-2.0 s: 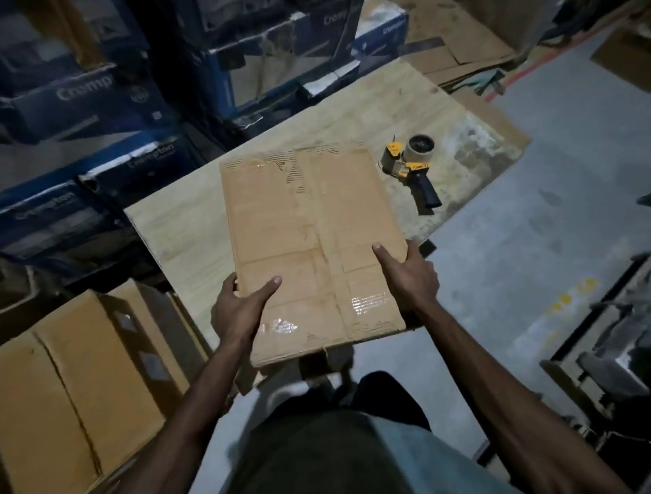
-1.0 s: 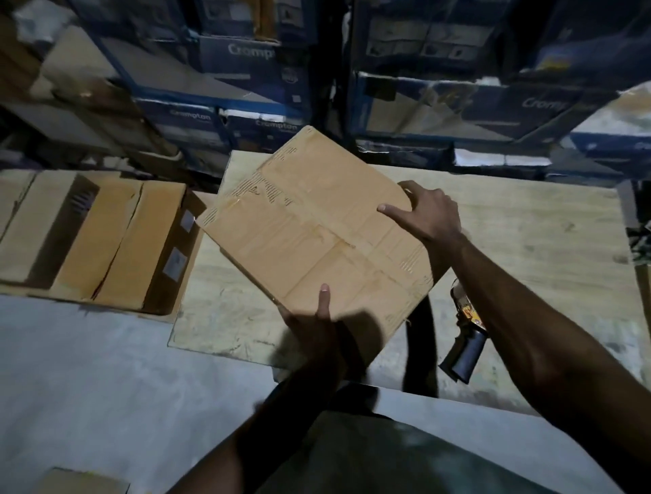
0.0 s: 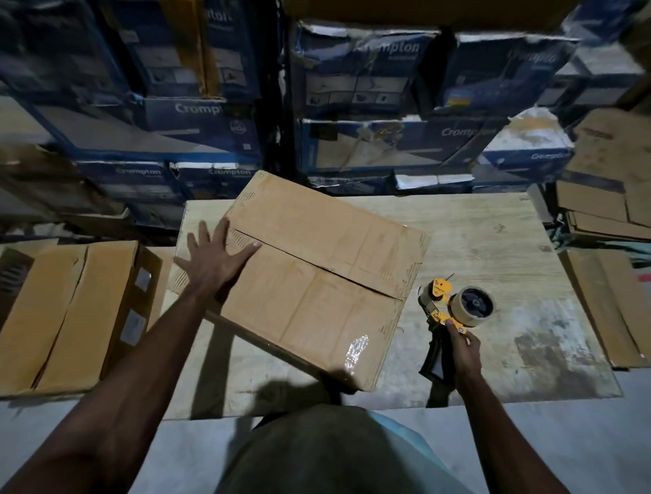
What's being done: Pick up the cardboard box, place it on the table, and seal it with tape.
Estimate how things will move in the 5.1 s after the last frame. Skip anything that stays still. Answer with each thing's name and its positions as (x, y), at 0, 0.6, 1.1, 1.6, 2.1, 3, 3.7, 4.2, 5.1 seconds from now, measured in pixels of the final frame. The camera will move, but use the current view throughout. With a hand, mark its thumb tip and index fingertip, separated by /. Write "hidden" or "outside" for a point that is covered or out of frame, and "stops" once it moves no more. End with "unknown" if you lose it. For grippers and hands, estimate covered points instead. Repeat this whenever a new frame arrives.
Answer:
brown cardboard box: (310, 275) (325, 291) (321, 304) stops
yellow and black tape dispenser: (451, 318) (515, 263) (344, 261) (299, 272) (301, 268) (280, 239) (274, 239) (276, 245) (266, 246)
left hand: (259, 243)/(224, 219) (259, 274)/(227, 247) (287, 245)/(310, 272) (265, 292)/(279, 298) (264, 294)/(269, 296) (202, 245)/(202, 249) (204, 243)/(206, 243) (223, 253)/(225, 256) (229, 254)/(226, 237)
right hand: (444, 317)/(447, 330) (495, 277)/(516, 271) (362, 306)/(370, 271) (327, 313)/(329, 279) (325, 311)/(329, 278) (319, 267)/(315, 246) (306, 269)/(306, 245) (309, 277)/(306, 253) (308, 274)/(294, 248)

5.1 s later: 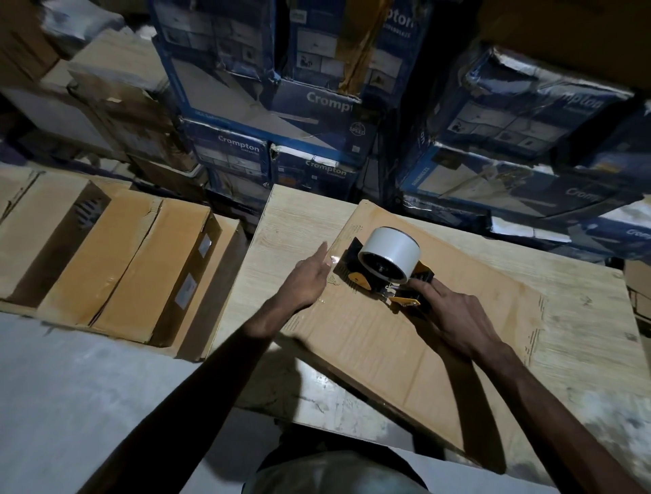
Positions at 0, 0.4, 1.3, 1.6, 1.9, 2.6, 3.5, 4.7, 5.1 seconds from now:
brown cardboard box: (407, 331) (407, 331) (414, 336) (414, 333) (408, 332) (410, 324) (410, 321) (385, 291) (380, 289)
yellow and black tape dispenser: (387, 271) (382, 270) (466, 314) (472, 319) (470, 319) (508, 339) (551, 362) (548, 353) (549, 360)
left hand: (330, 262)/(326, 241) (333, 274)/(341, 247) (343, 277)/(344, 246) (363, 297)/(353, 253) (428, 352)/(413, 295) (421, 339)/(418, 298) (538, 421)/(481, 343) (474, 376)/(450, 301) (475, 379)/(469, 316)
right hand: (417, 310)/(409, 278) (416, 299)/(409, 278) (494, 350)/(488, 329) (498, 355)/(492, 333) (499, 352)/(493, 329) (532, 366)/(523, 347) (583, 396)/(568, 374) (572, 383)/(568, 373) (568, 395)/(563, 380)

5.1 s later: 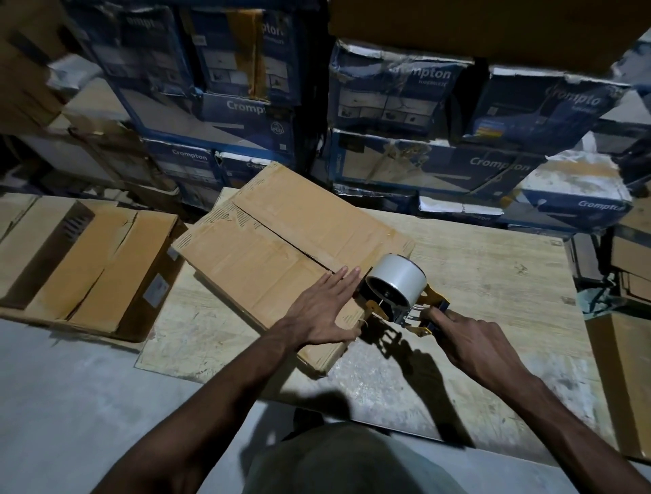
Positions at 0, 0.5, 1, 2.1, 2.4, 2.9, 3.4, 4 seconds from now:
brown cardboard box: (290, 260) (291, 256) (290, 254) (293, 255) (294, 259) (287, 270) (315, 257) (316, 252)
yellow and black tape dispenser: (400, 295) (412, 302) (417, 320) (427, 348) (452, 336) (450, 330) stops
left hand: (361, 328)/(359, 274) (369, 317)/(374, 279) (365, 319)/(373, 278) (345, 330)/(377, 282) (327, 348)/(366, 307) (313, 369)/(279, 324) (295, 346)/(275, 289) (321, 339)/(287, 285)
right hand: (436, 333)/(428, 319) (460, 340)/(447, 327) (452, 359)/(443, 346) (423, 380)/(434, 362) (424, 344)/(440, 344) (374, 284)/(397, 254) (363, 311)/(381, 282) (319, 338)/(337, 292)

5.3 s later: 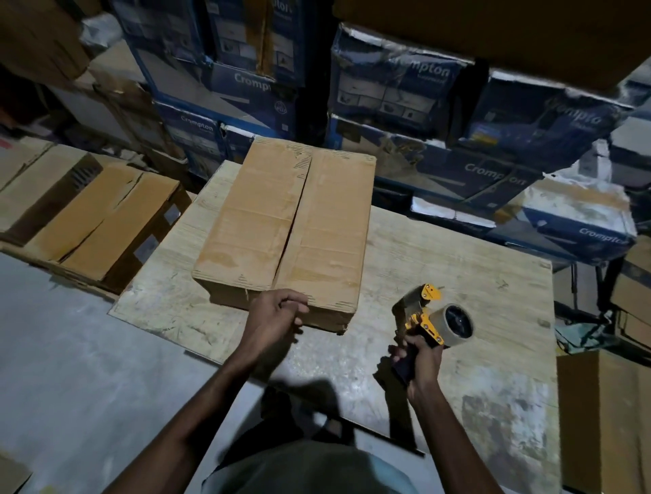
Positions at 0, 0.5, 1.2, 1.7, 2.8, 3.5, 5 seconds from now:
yellow and black tape dispenser: (429, 326) (375, 306) (285, 297) (247, 282) (272, 274) (271, 279) (274, 283)
left hand: (295, 304)/(307, 302) (319, 275)/(335, 294) (250, 320)/(256, 316) (217, 302)/(223, 294) (180, 270)/(182, 266) (194, 280)/(196, 279) (232, 305)/(244, 281)
right hand: (404, 343)/(420, 334) (390, 347)/(387, 317) (310, 331)/(302, 303) (279, 309)/(266, 285) (299, 297)/(293, 276) (296, 297)/(293, 279) (308, 302)/(296, 276)

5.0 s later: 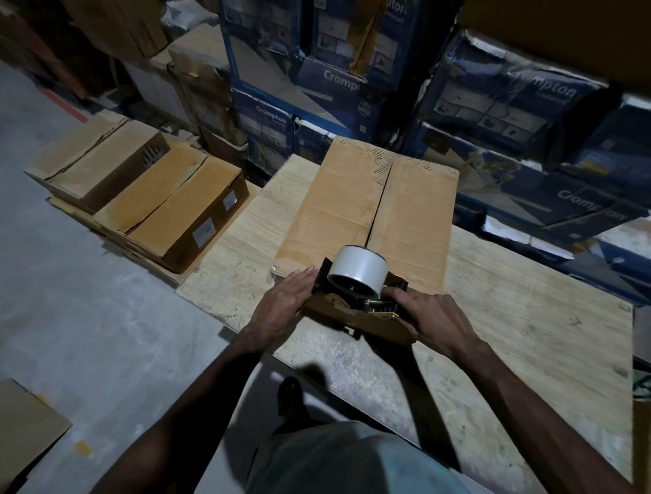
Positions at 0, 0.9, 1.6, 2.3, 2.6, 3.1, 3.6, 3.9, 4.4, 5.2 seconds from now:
yellow and black tape dispenser: (358, 290) (435, 316) (436, 317) (475, 337) (476, 337) (482, 343) (498, 363) (462, 354) (452, 346) (505, 386)
left hand: (305, 305)/(320, 282) (344, 320)/(354, 290) (356, 335)/(382, 301) (394, 329)/(397, 298) (416, 343)/(430, 313) (389, 339)/(424, 308) (438, 336)/(433, 313) (425, 334)/(433, 312) (395, 337)/(433, 313) (404, 342)/(441, 307)
right hand: (391, 316)/(383, 288) (470, 344)/(461, 316) (472, 357)/(463, 318) (508, 366)/(504, 340) (508, 366)/(502, 339) (524, 388)/(514, 346) (546, 410)/(530, 366) (496, 390)/(488, 358) (481, 381)/(473, 363) (481, 401)/(485, 397)

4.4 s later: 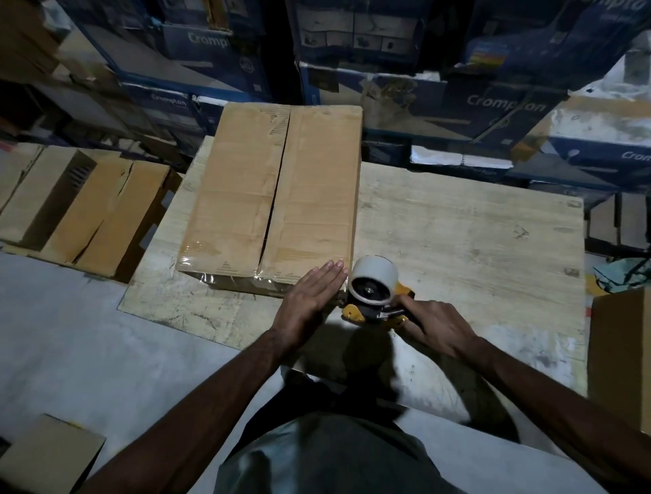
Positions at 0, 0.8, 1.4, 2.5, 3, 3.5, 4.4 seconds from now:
yellow and black tape dispenser: (374, 295) (441, 319) (415, 326) stops
left hand: (309, 302)/(342, 269) (317, 305)/(339, 262) (157, 275)/(186, 243) (186, 277)/(190, 248) (185, 283)/(197, 263) (240, 277)/(252, 267) (264, 285)/(258, 275)
right hand: (406, 323)/(399, 306) (420, 339)/(425, 334) (370, 300)/(347, 262) (329, 294)/(340, 257) (338, 288)/(349, 259) (281, 273)/(284, 268) (258, 282)/(268, 273)

